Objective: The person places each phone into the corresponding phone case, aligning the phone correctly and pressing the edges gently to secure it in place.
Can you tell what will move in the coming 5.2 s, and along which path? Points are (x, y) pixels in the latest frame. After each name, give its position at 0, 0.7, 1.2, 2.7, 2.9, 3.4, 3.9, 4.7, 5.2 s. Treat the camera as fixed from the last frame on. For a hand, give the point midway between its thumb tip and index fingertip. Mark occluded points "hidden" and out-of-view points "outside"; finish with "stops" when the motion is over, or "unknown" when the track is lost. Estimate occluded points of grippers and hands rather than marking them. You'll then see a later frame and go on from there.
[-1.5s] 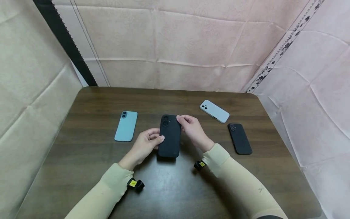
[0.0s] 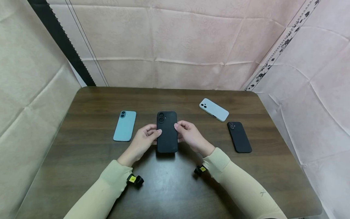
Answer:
black phone in black case: (167, 132) (165, 138) (164, 137) (166, 133) (167, 131) (172, 125) (168, 123) stops
left hand: (159, 128) (155, 121) (154, 121) (157, 127) (160, 128) (165, 135) (162, 133) stops
right hand: (172, 127) (169, 132) (168, 132) (171, 126) (173, 124) (177, 120) (174, 119) (171, 124) (174, 121)

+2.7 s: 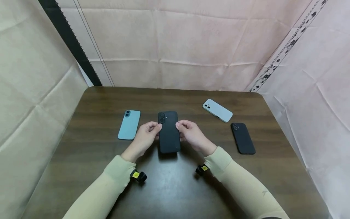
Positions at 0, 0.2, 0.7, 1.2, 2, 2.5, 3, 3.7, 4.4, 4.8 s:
black phone in black case: (169, 132) (170, 130) (175, 125) (171, 123) (170, 122) (172, 123) (175, 128) (180, 134) stops
left hand: (161, 126) (163, 127) (168, 134) (165, 132) (164, 132) (165, 133) (162, 129) (152, 124) (140, 119) (132, 121)
right hand: (173, 126) (176, 124) (180, 120) (177, 119) (174, 123) (177, 121) (179, 124) (184, 131) (185, 131) (184, 121)

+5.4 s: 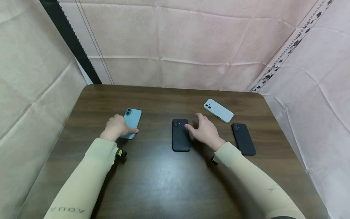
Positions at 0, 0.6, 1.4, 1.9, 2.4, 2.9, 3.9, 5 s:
teal phone: (131, 123) (132, 122) (134, 121) (135, 121) (136, 123) (148, 125) (157, 131) (158, 134)
left hand: (128, 126) (128, 126) (129, 124) (129, 121) (129, 121) (146, 124) (155, 130) (156, 131)
right hand: (189, 120) (196, 121) (196, 120) (196, 121) (197, 121) (204, 113) (218, 111) (219, 111)

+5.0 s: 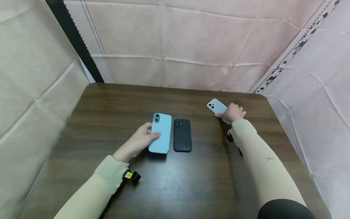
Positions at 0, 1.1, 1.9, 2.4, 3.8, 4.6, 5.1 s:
teal phone: (160, 133) (160, 131) (160, 130) (161, 129) (163, 130) (160, 129) (167, 129)
pale blue phone case: (220, 109) (221, 111) (222, 112) (213, 112) (174, 124) (171, 126) (169, 127)
left hand: (158, 131) (157, 129) (157, 127) (157, 125) (158, 119) (160, 123) (164, 127)
right hand: (222, 112) (225, 108) (226, 109) (216, 109) (178, 124) (175, 126) (174, 128)

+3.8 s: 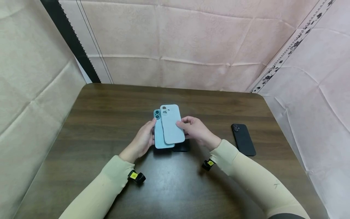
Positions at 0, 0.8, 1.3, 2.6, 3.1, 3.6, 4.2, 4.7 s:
pale blue phone case: (172, 124) (169, 126) (167, 127) (164, 124) (167, 118) (165, 117) stops
left hand: (156, 119) (158, 123) (162, 127) stops
right hand: (176, 124) (173, 126) (172, 128) (171, 130) (172, 127) (170, 130) stops

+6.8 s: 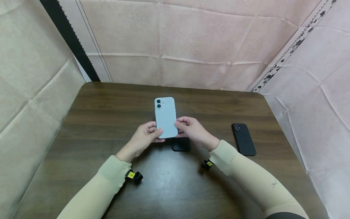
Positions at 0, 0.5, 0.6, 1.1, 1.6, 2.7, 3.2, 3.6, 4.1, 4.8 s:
pale blue phone case: (166, 117) (167, 119) (168, 120) (170, 123) (171, 125) (173, 128) (170, 121) (168, 121) (170, 122) (168, 125)
left hand: (162, 128) (163, 129) (164, 130) (165, 133) (166, 136) (168, 137) (165, 131) (164, 130) (161, 126) (159, 124)
right hand: (173, 124) (173, 124) (174, 122) (175, 121) (178, 114) (181, 110) (176, 116) (174, 121) (175, 122) (174, 125)

